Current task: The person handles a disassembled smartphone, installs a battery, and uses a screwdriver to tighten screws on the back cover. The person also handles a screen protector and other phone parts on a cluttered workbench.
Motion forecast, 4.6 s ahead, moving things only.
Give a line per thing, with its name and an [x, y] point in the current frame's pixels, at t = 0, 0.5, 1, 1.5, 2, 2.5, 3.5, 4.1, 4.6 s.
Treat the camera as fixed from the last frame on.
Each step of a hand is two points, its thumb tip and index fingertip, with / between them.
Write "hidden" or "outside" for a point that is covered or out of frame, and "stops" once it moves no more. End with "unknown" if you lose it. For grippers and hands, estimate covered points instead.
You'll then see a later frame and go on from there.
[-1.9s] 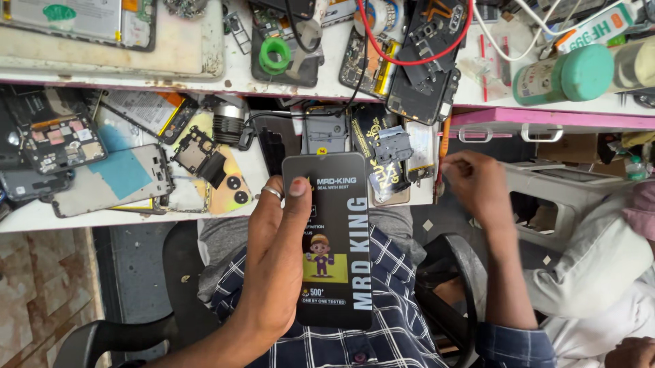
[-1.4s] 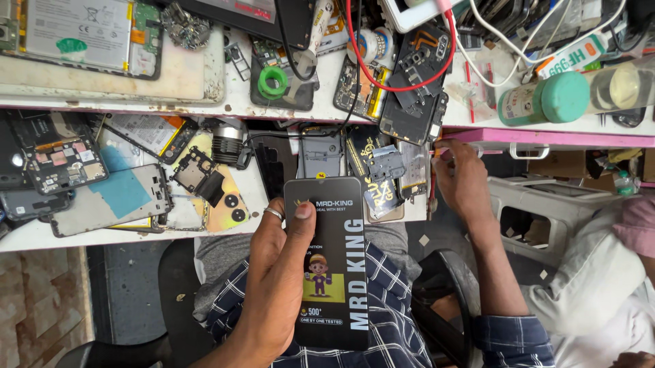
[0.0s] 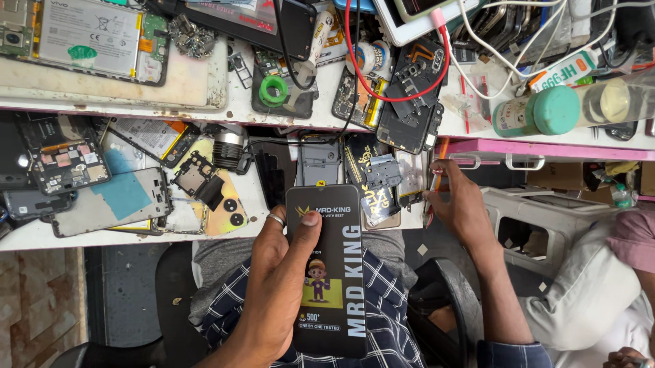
opened smartphone with MRD KING screen protector: [325, 271] [324, 269] [326, 268] [329, 267] [333, 273] [343, 281] [338, 280] stops
silver precision screwdriver with red cap: hidden [429, 188] [432, 187] [449, 177] [462, 207] [464, 273] [450, 251] [450, 253] [446, 249]
left hand: [313, 217]/[323, 213] [310, 216]/[318, 210] [313, 215]/[317, 215] [317, 216]/[322, 214] [347, 232]/[343, 211] [346, 246]/[352, 212] [343, 247]/[337, 201] stops
right hand: [426, 194]/[437, 165] [446, 178]/[450, 162] [428, 182]/[432, 171] [435, 166]/[437, 180] [474, 166]/[450, 183] [510, 244]/[468, 265] [441, 265]/[427, 249] [431, 262]/[423, 253] [426, 257]/[421, 252]

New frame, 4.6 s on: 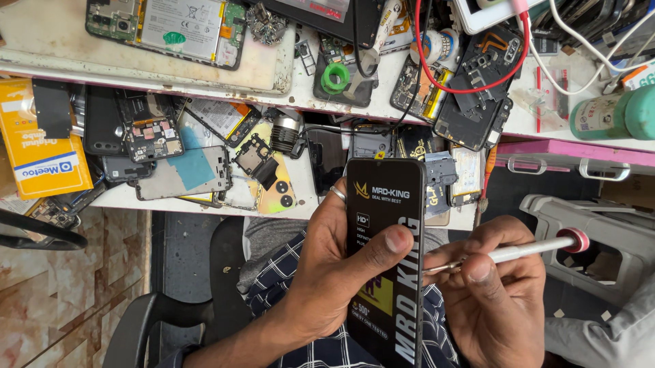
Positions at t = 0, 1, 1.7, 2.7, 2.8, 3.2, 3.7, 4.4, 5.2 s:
silver precision screwdriver with red cap: [506, 254] [493, 246] stops
right hand: [481, 259]/[475, 253] [474, 249]/[470, 243] [475, 250]/[471, 244] [473, 248]/[470, 241] [474, 248]/[469, 240] [474, 248]/[469, 242] [476, 247]/[474, 247] stops

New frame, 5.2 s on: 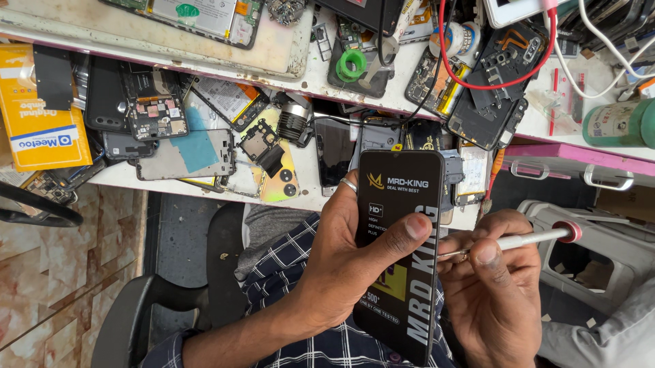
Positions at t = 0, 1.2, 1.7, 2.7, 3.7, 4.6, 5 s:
opened smartphone with MRD KING screen protector: [398, 257] [357, 249] [360, 258] [370, 286] [370, 287] [393, 273] [392, 272]
silver precision screwdriver with red cap: [510, 242] [418, 324] [428, 329] [443, 340] [443, 339] [525, 286] [514, 276]
left hand: [420, 222]/[411, 180] [327, 234]/[371, 225] [329, 261]/[391, 253] [347, 307]/[383, 284] [353, 305]/[384, 282] [386, 234]/[398, 237] [392, 230]/[406, 231]
right hand: [490, 248]/[487, 247] [350, 324]/[385, 277] [361, 336]/[386, 280] [384, 346]/[397, 298] [387, 344]/[404, 302] [492, 295]/[464, 278] [489, 283]/[461, 272]

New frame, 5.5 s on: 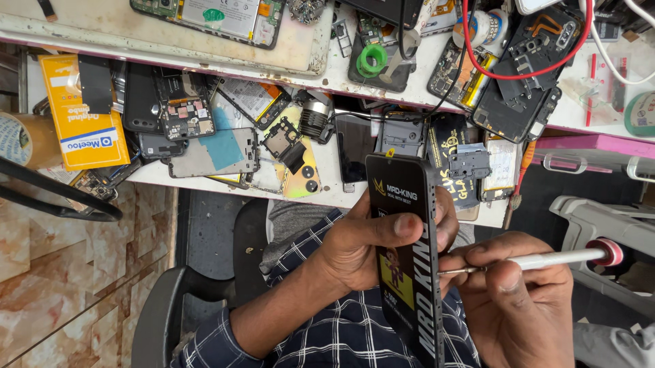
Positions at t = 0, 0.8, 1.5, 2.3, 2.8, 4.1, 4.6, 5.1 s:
silver precision screwdriver with red cap: [532, 262] [527, 255] [529, 254] [527, 252] [525, 250] stops
right hand: [509, 267]/[478, 256] [496, 260]/[477, 253] [501, 260]/[480, 255] [504, 259]/[486, 253] [504, 253]/[486, 250] stops

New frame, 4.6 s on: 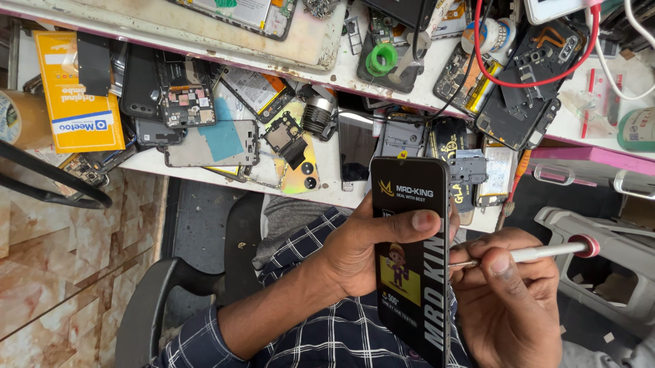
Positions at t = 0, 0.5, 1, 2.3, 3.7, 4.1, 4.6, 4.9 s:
opened smartphone with MRD KING screen protector: [411, 261] [411, 262] [411, 268] [378, 295] [390, 293] [380, 292] [344, 257] [345, 257]
silver precision screwdriver with red cap: [525, 255] [525, 255] [542, 273] [486, 334] [493, 336] [481, 340] [495, 352] [503, 353]
left hand: [428, 221]/[438, 218] [428, 220]/[439, 217] [405, 241]/[431, 233] [330, 227]/[437, 256] [334, 226]/[460, 238] [325, 224]/[445, 266] [335, 169]/[391, 189] [341, 175]/[385, 191]
right hand: [501, 255]/[490, 252] [502, 259]/[488, 252] [531, 290]/[499, 269] [408, 325]/[418, 324] [407, 334]/[423, 304] [432, 309]/[443, 282] [400, 341]/[437, 336] [394, 335]/[434, 347]

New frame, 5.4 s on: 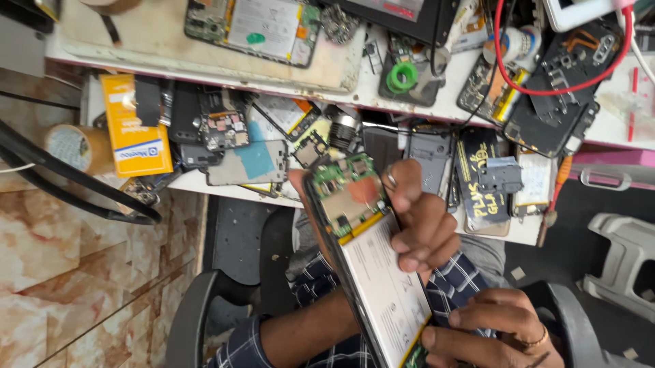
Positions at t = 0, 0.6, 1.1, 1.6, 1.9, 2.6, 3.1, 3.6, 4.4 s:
opened smartphone with MRD KING screen protector: [370, 261] [381, 274] [377, 296] [390, 296] [392, 299] [403, 273] [418, 266] [427, 262] [429, 261]
silver precision screwdriver with red cap: [546, 340] [570, 322] [560, 326] [536, 347] [491, 355] [568, 313] [610, 298] [563, 261] [575, 269]
left hand: [344, 174]/[395, 218] [317, 213]/[408, 272] [334, 286]/[388, 296] [353, 279]/[400, 297] [361, 289]/[406, 300] [380, 205]/[397, 248] [400, 193]/[429, 218] [419, 190]/[455, 204] [426, 190]/[454, 211]
right hand: [422, 347]/[434, 336] [473, 331]/[499, 318] [486, 310]/[507, 307] outside/[488, 345] [450, 357]/[449, 334] [555, 304]/[525, 267] [557, 294]/[502, 272] [524, 266]/[517, 268] [512, 269]/[517, 273]

